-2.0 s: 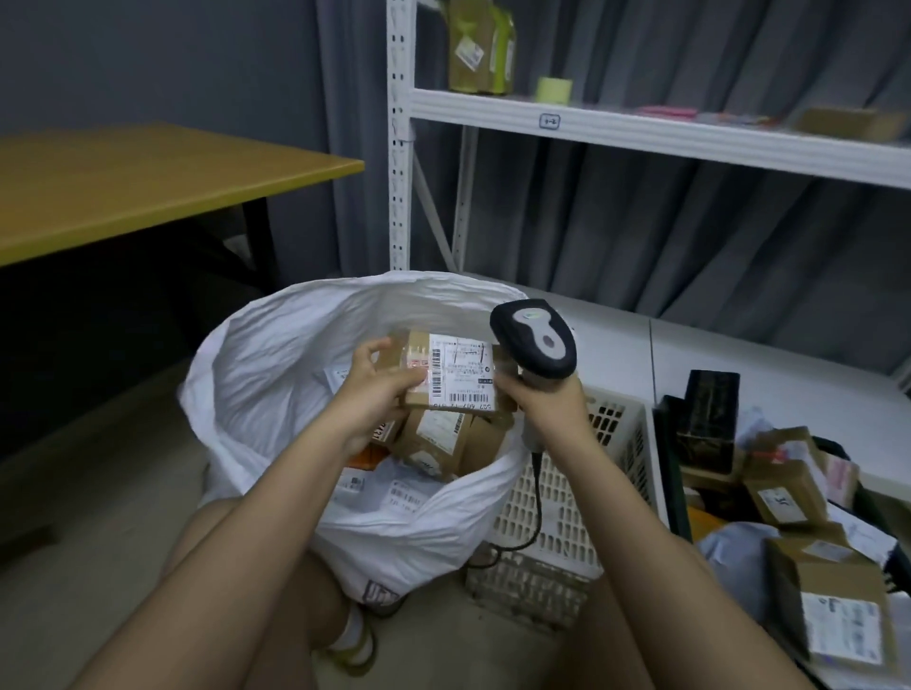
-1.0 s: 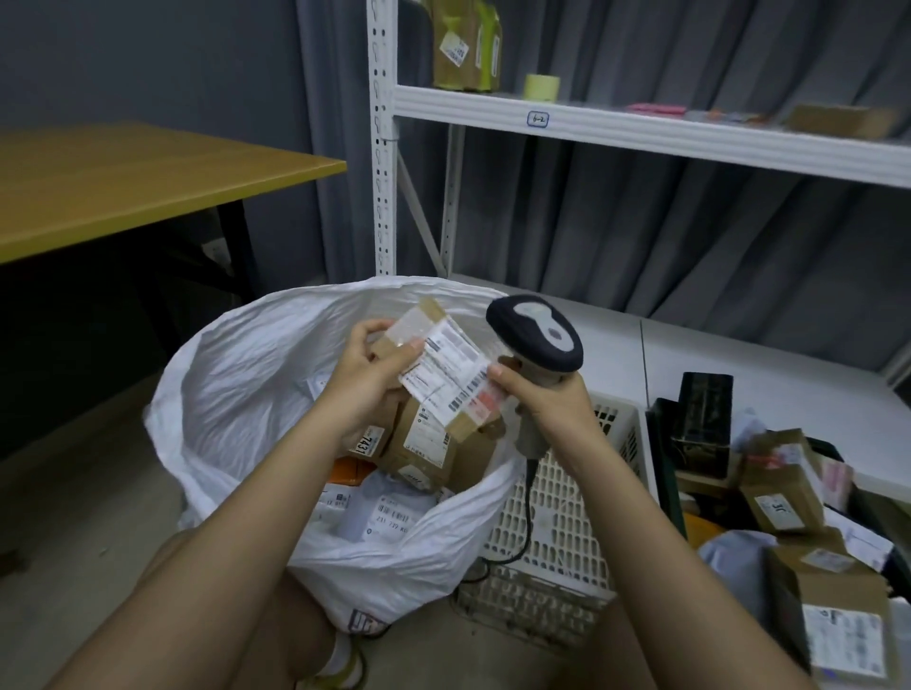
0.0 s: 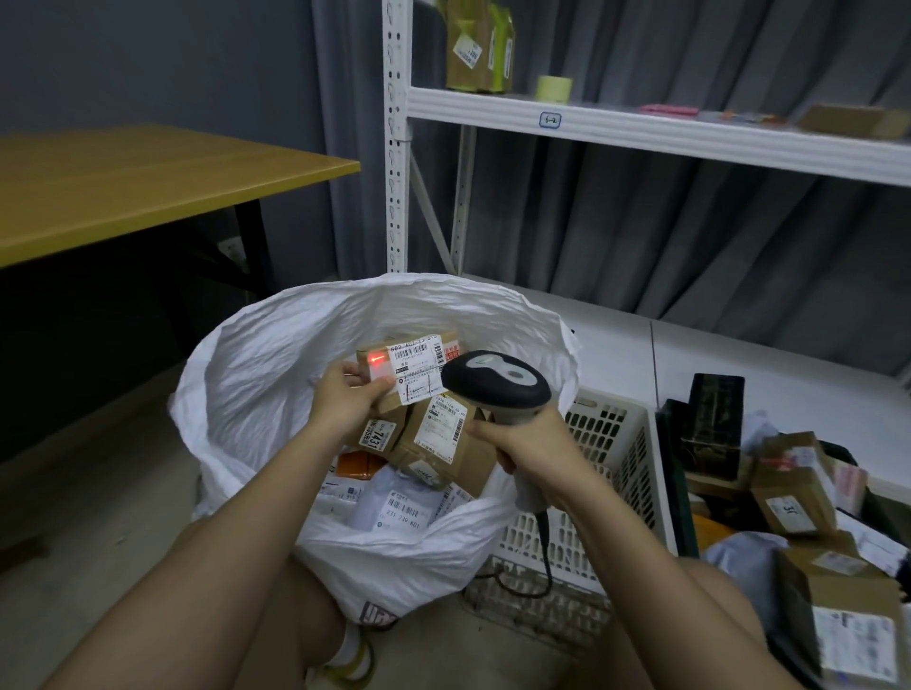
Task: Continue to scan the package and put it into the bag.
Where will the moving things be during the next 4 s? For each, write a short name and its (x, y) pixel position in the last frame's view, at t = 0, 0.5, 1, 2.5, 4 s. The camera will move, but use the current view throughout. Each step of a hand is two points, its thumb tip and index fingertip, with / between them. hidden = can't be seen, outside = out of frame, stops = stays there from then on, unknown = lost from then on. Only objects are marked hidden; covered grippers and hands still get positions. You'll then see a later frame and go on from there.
handheld barcode scanner: (501, 394) (509, 391) (538, 348) outside (689, 315)
small taped cardboard box with label: (411, 368) (409, 373) (375, 358) hidden (473, 397)
cardboard box with two white labels: (843, 616) (843, 616) (843, 616) (846, 606) (575, 310)
left hand: (389, 379)/(369, 373) (389, 384)/(364, 382) (354, 346)/(345, 324) (857, 590)/(832, 554) (557, 310)/(510, 317)
right hand: (466, 430)/(483, 433) (474, 424)/(489, 434) (508, 369)/(518, 374) outside (639, 325)/(652, 326)

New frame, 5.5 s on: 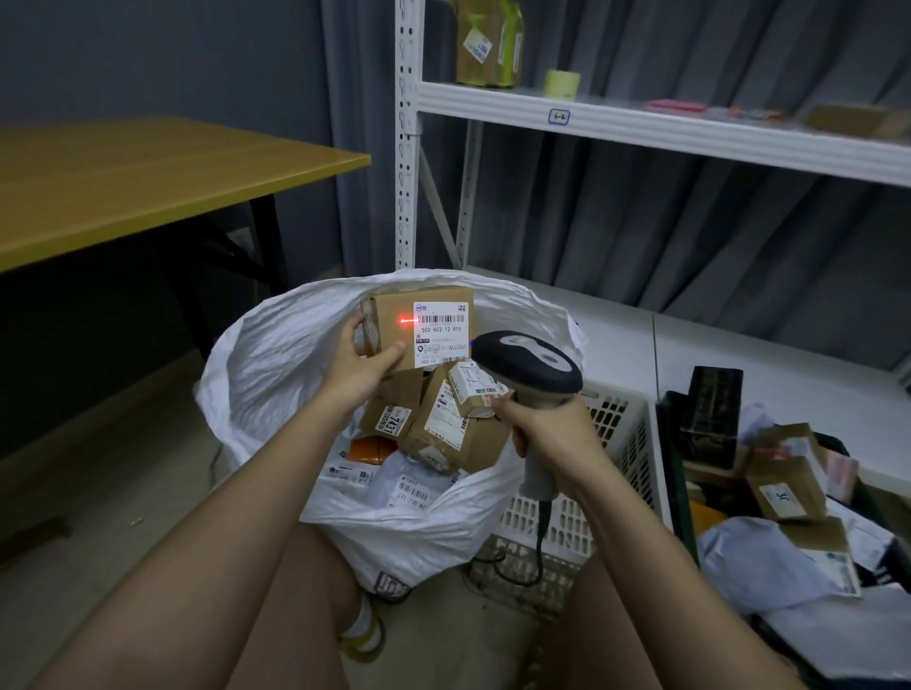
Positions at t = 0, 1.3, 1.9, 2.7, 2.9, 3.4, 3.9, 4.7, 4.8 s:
handheld barcode scanner: (531, 378) (735, 375) outside (884, 536) (874, 519) (769, 343) (534, 318) (518, 331) (519, 331)
long cardboard box with red tape: (784, 472) (784, 472) (784, 472) (800, 472) (794, 445) (654, 312) (436, 291) (436, 302) (435, 308)
left hand: (403, 343)/(365, 312) (558, 356)/(564, 336) (777, 516)/(764, 498) (825, 480)/(757, 473) (785, 475)/(734, 440) (612, 340)/(595, 317) (401, 350)/(383, 293) (406, 354)/(387, 343) (406, 353)/(390, 347)
right hand: (493, 405)/(508, 422) (683, 374)/(689, 373) (905, 599)/(902, 614) (840, 530)/(847, 538) (836, 514)/(841, 516) (719, 337)/(723, 339) (507, 331)/(513, 334) (476, 354)/(487, 368) (477, 354)/(488, 370)

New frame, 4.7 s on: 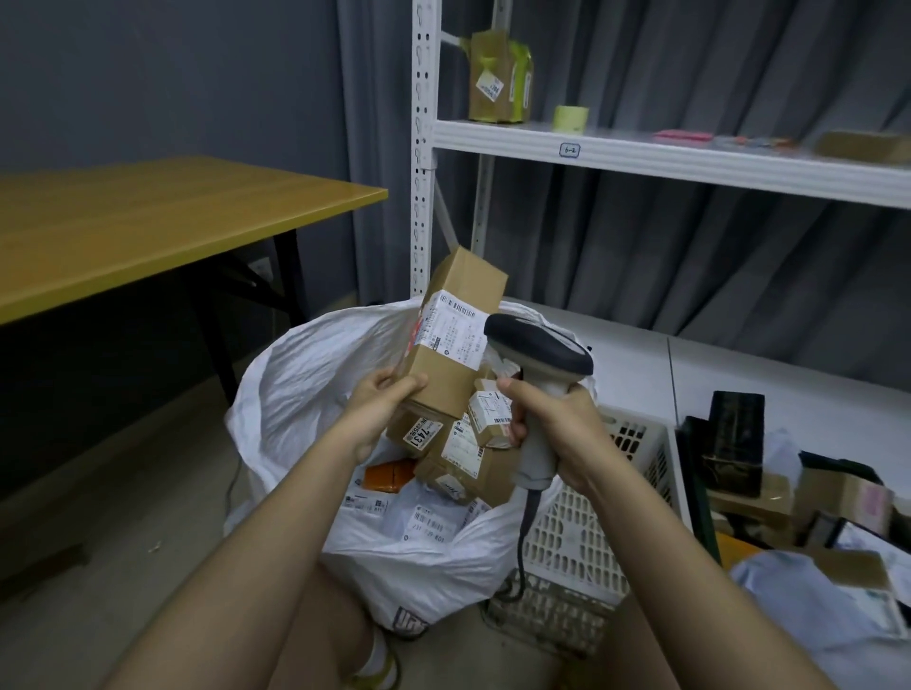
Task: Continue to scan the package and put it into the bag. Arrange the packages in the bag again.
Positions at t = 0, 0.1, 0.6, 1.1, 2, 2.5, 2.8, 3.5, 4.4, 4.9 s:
handheld barcode scanner: (538, 361) (539, 362) (543, 372) (539, 373) (599, 425) (535, 401) (504, 375) (537, 244) (666, 382) (846, 394)
large white woven bag: (391, 462) (391, 462) (391, 462) (391, 462) (391, 462) (406, 450) (407, 454) (382, 396) (401, 411) (368, 399)
long cardboard box with red tape: (454, 331) (453, 337) (447, 343) (448, 344) (474, 423) (461, 508) (461, 508) hidden hidden hidden
left hand: (425, 383)/(406, 372) (425, 382)/(409, 375) (433, 403)/(409, 390) (429, 404)/(410, 392) (417, 499)/(428, 429) (325, 394)/(298, 364) (284, 379)/(283, 391) (306, 279)/(275, 250) (500, 408)/(498, 412) (617, 436)/(632, 413)
right hand: (496, 384)/(508, 399) (497, 384)/(509, 400) (498, 390)/(510, 407) (496, 395)/(504, 406) (557, 440)/(581, 438) (513, 431)/(517, 421) (481, 400)/(491, 389) (500, 275)/(510, 276) (620, 382)/(624, 388) (783, 397)/(790, 407)

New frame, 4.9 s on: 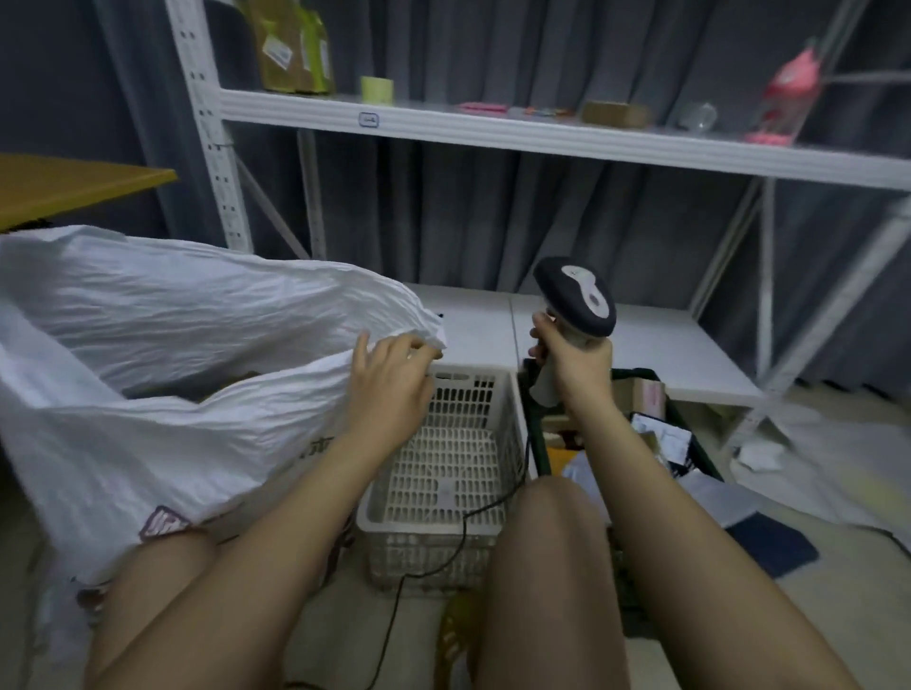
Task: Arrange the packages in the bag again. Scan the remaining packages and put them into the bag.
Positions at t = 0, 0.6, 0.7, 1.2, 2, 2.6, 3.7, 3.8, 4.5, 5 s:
handheld barcode scanner: (574, 307) (741, 469) (733, 478) (684, 464) (650, 353) (490, 256) (349, 192) (356, 192) (446, 259) (547, 385)
large white woven bag: (192, 405) (257, 416) stops
lavender-gray plastic mailer: (585, 481) (585, 481) (585, 481) (613, 494) (545, 357) (352, 244) (284, 217) (286, 222) (265, 393) (265, 393)
left hand: (423, 382)/(433, 359) (620, 430)/(616, 419) (613, 448)/(606, 436) (612, 469)/(607, 458) (545, 377)/(550, 357) (301, 253)/(311, 260) (241, 197)/(225, 185) (243, 199)/(228, 190) (313, 264)/(307, 242) (556, 414)/(549, 396)
right hand: (536, 319)/(540, 326) (709, 474)/(709, 481) (698, 482)/(700, 487) (654, 469)/(659, 468) (604, 339)/(611, 356) (425, 274)/(441, 268) (316, 229)/(338, 240) (326, 229)/(345, 239) (426, 281)/(433, 275) (562, 432)/(550, 398)

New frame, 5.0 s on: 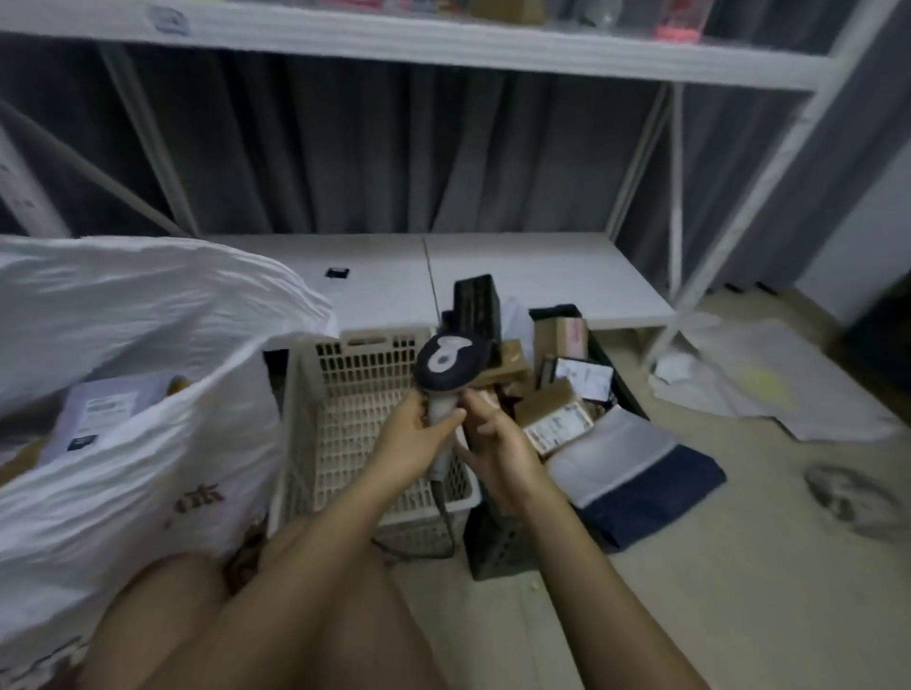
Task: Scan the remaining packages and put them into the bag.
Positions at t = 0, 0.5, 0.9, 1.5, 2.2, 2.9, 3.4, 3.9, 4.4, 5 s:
handheld barcode scanner: (450, 373) (506, 447) (468, 427) (447, 422) (362, 353) (343, 323) (376, 328) (269, 260) outside (404, 320)
flat cardboard box with large label: (554, 417) (558, 417) (545, 423) (529, 417) (439, 385) (432, 324) (443, 322) (383, 243) (33, 447) (33, 447)
left hand: (462, 408)/(454, 384) (506, 482)/(501, 450) (474, 462)/(470, 436) (457, 458)/(453, 431) (383, 382)/(367, 353) (353, 353)/(347, 335) (380, 358)/(365, 328) (291, 295)/(270, 266) outside (418, 352)/(401, 321)
right hand: (471, 426)/(456, 386) (573, 436)/(576, 420) (551, 437)/(573, 383) (523, 424)/(546, 368) (462, 387)/(463, 384) (435, 339)/(467, 322) (445, 338)/(474, 316) (401, 269)/(440, 237) (159, 305)/(189, 251) (542, 434)/(543, 420)

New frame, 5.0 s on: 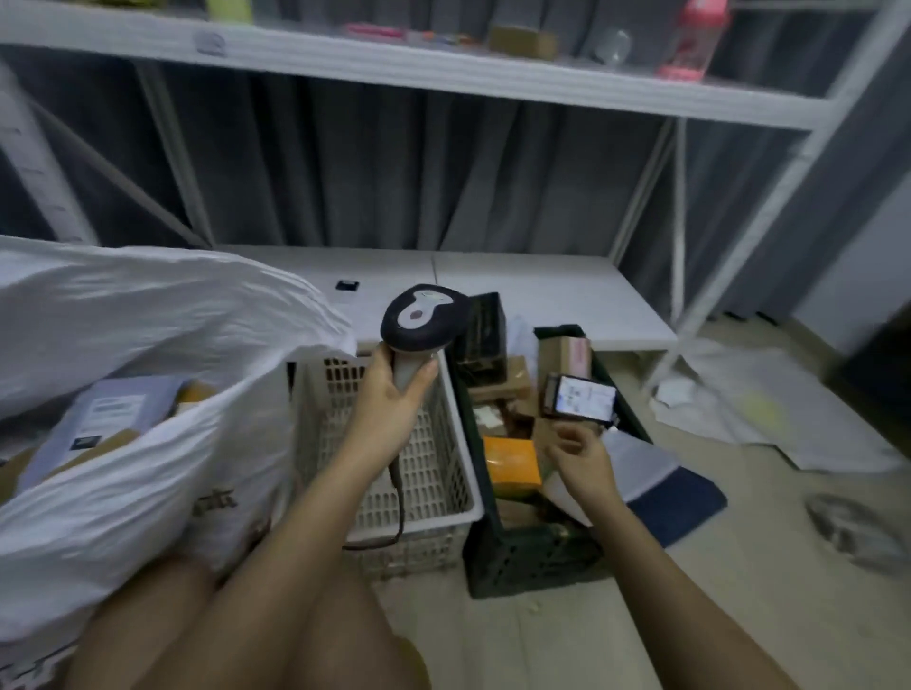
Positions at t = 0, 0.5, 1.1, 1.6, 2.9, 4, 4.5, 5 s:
handheld barcode scanner: (423, 327) (507, 438) (461, 411) (432, 428) (441, 454) (457, 419) (453, 410) (184, 287)
white padded envelope: (622, 469) (616, 474) (580, 403) (528, 496) (510, 515) (513, 401) (514, 394) (300, 233)
left hand: (435, 357)/(419, 328) (515, 458)/(502, 432) (468, 435)/(458, 415) (443, 451)/(432, 432) (447, 476)/(440, 462) (463, 444)/(442, 403) (458, 437)/(438, 397) (218, 324)/(180, 301)
right hand: (549, 447)/(550, 433) (630, 512)/(617, 472) (629, 400)/(623, 394) (577, 471)/(582, 470) (540, 460)/(537, 454) (561, 417)/(571, 404) (562, 409)/(569, 397) (373, 248)/(383, 226)

